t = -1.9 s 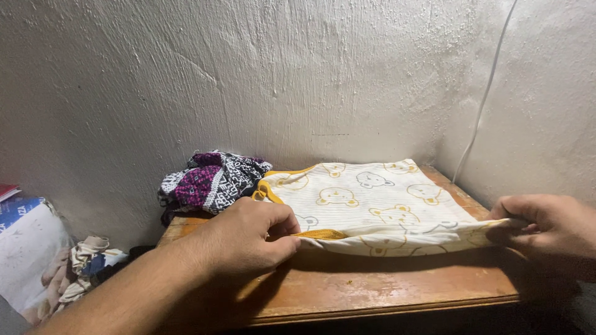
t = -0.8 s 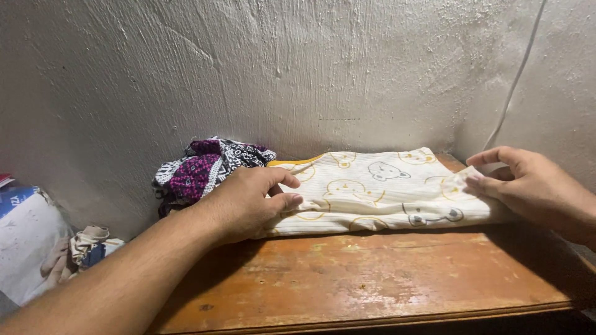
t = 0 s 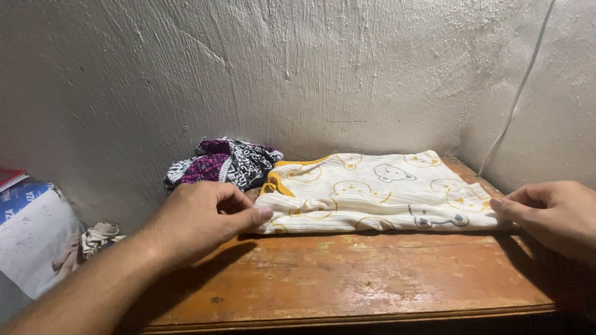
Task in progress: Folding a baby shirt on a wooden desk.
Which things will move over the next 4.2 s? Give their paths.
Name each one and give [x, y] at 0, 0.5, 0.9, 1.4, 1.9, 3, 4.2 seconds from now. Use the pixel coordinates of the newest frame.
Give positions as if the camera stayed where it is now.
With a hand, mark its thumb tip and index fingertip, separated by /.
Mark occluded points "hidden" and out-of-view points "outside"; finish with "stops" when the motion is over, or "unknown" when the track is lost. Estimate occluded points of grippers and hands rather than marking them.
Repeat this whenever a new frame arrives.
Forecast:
left hand: [270, 213]/[249, 217] [267, 206]/[262, 208] [260, 199]/[256, 191] [267, 214]/[263, 200] [358, 201]/[352, 176] [416, 222]/[403, 189] [405, 223]/[390, 189]
right hand: [495, 206]/[508, 217] [505, 196]/[506, 201] [497, 204]/[501, 198] [500, 208]/[510, 194] [452, 204]/[449, 193] [448, 203]/[455, 198] [436, 219]/[427, 188]

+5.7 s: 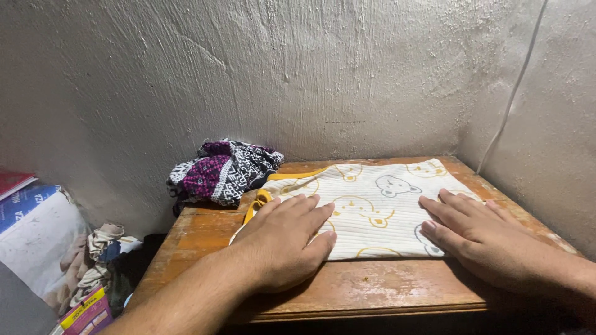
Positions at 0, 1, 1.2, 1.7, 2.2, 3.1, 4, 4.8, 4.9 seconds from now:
white bear-print baby shirt with yellow trim: [365, 210] [366, 205] [359, 203] [362, 204] [363, 204] [350, 210] [343, 219] stops
left hand: [328, 232]/[326, 203] [332, 181]/[328, 164] [348, 182]/[345, 165] [347, 188]/[342, 166] [349, 190]/[344, 168] [245, 181]/[257, 165] [251, 196]/[249, 189] [262, 196]/[252, 213] [260, 199]/[254, 208]
right hand: [431, 228]/[428, 201] [395, 180]/[395, 165] [373, 184]/[364, 168] [384, 191]/[378, 169] [397, 183]/[402, 162] [328, 179]/[329, 162] [268, 174]/[276, 178] [261, 166]/[269, 171] [259, 168]/[268, 172]

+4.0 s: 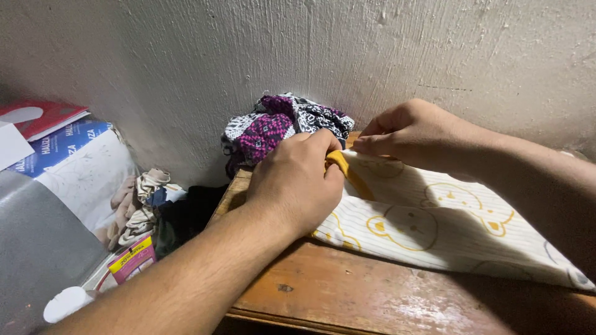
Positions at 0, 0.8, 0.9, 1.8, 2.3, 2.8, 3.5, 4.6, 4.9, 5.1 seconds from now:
white bear-print baby shirt with yellow trim: [452, 212] [453, 210] [452, 209] [454, 199] [461, 197] [470, 198] [504, 204] [496, 202] [482, 200] [479, 199]
left hand: [336, 166]/[332, 156] [346, 168]/[332, 185] [344, 170]/[334, 181] [363, 171]/[365, 112] [372, 185]/[355, 140] [378, 158]/[360, 165] [371, 224]/[359, 200] [511, 219]/[478, 161] [513, 236]/[469, 169] [507, 241]/[459, 171]
right hand: [356, 141]/[360, 147] [349, 129]/[353, 137] [345, 133]/[350, 139] [458, 203]/[450, 163] [474, 225]/[464, 173] [472, 215]/[460, 175] [405, 218]/[384, 196] [538, 223]/[523, 172] [546, 235]/[536, 184] [541, 237]/[530, 184]

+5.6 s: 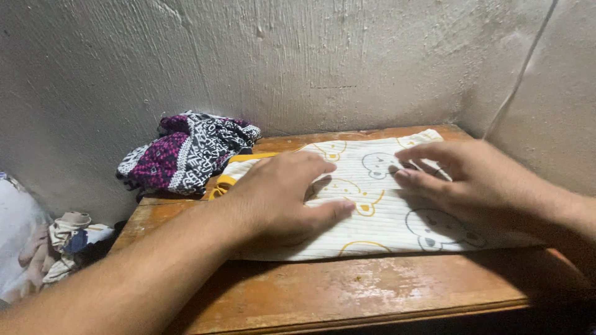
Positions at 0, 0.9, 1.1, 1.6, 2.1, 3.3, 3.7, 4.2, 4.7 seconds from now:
white bear-print baby shirt with yellow trim: [363, 195] [356, 203] [359, 200] [366, 206] [372, 211] [356, 210] [355, 207] [331, 205] [324, 206]
left hand: [349, 209]/[329, 175] [326, 145]/[319, 142] [325, 141]/[320, 137] [330, 171]/[333, 164] [338, 198]/[339, 186] [336, 223]/[313, 171] [290, 201]/[271, 161] [227, 178]/[222, 164] [236, 175]/[229, 171]
right hand: [400, 182]/[399, 164] [404, 136]/[406, 129] [411, 137]/[415, 127] [444, 159]/[445, 150] [478, 184]/[459, 172] [398, 201]/[387, 167] [385, 182]/[375, 165] [286, 180]/[291, 157] [263, 191]/[268, 171]

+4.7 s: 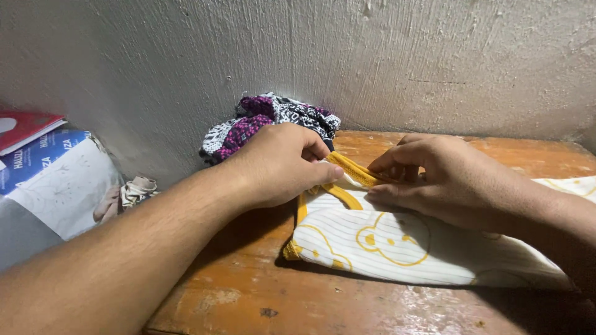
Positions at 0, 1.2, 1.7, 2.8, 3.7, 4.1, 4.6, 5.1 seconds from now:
white bear-print baby shirt with yellow trim: [442, 231] [460, 242] [471, 246] [457, 222] [504, 234] [500, 237] [503, 243] [489, 239]
left hand: [338, 176]/[325, 169] [335, 186]/[333, 180] [368, 207]/[344, 196] [375, 235]/[350, 181] [326, 185]/[323, 180] [311, 211]/[299, 198] [308, 219]/[305, 201] [352, 199]/[341, 164]
right hand: [366, 199]/[367, 175] [421, 201]/[414, 190] [450, 216]/[433, 204] [512, 209]/[495, 168] [393, 262]/[370, 213] [347, 326]/[318, 274] [331, 321]/[330, 306] [424, 248]/[405, 215]

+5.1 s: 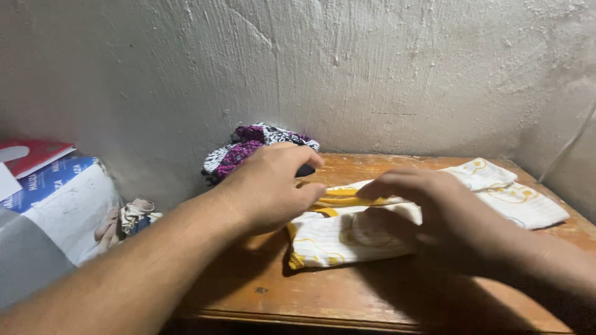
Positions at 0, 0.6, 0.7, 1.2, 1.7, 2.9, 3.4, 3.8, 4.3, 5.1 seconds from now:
white bear-print baby shirt with yellow trim: [414, 212] [420, 204] [421, 202] [426, 197] [426, 200] [439, 203] [443, 206] [434, 205] [433, 203] [430, 206]
left hand: [322, 190]/[315, 167] [411, 204]/[382, 172] [410, 200]/[383, 170] [415, 185]/[406, 166] [405, 164]/[398, 166] [374, 222]/[354, 221] [364, 215]/[343, 216] [350, 213]/[332, 219] [385, 196]/[365, 173] [462, 221]/[452, 188]
right hand: [373, 222]/[361, 201] [450, 205]/[439, 176] [451, 206]/[444, 179] [471, 200]/[472, 184] [468, 179]/[471, 172] [551, 213]/[552, 214] [563, 229]/[558, 222] [540, 206]/[531, 196] [567, 193]/[554, 179] [571, 205]/[574, 216]

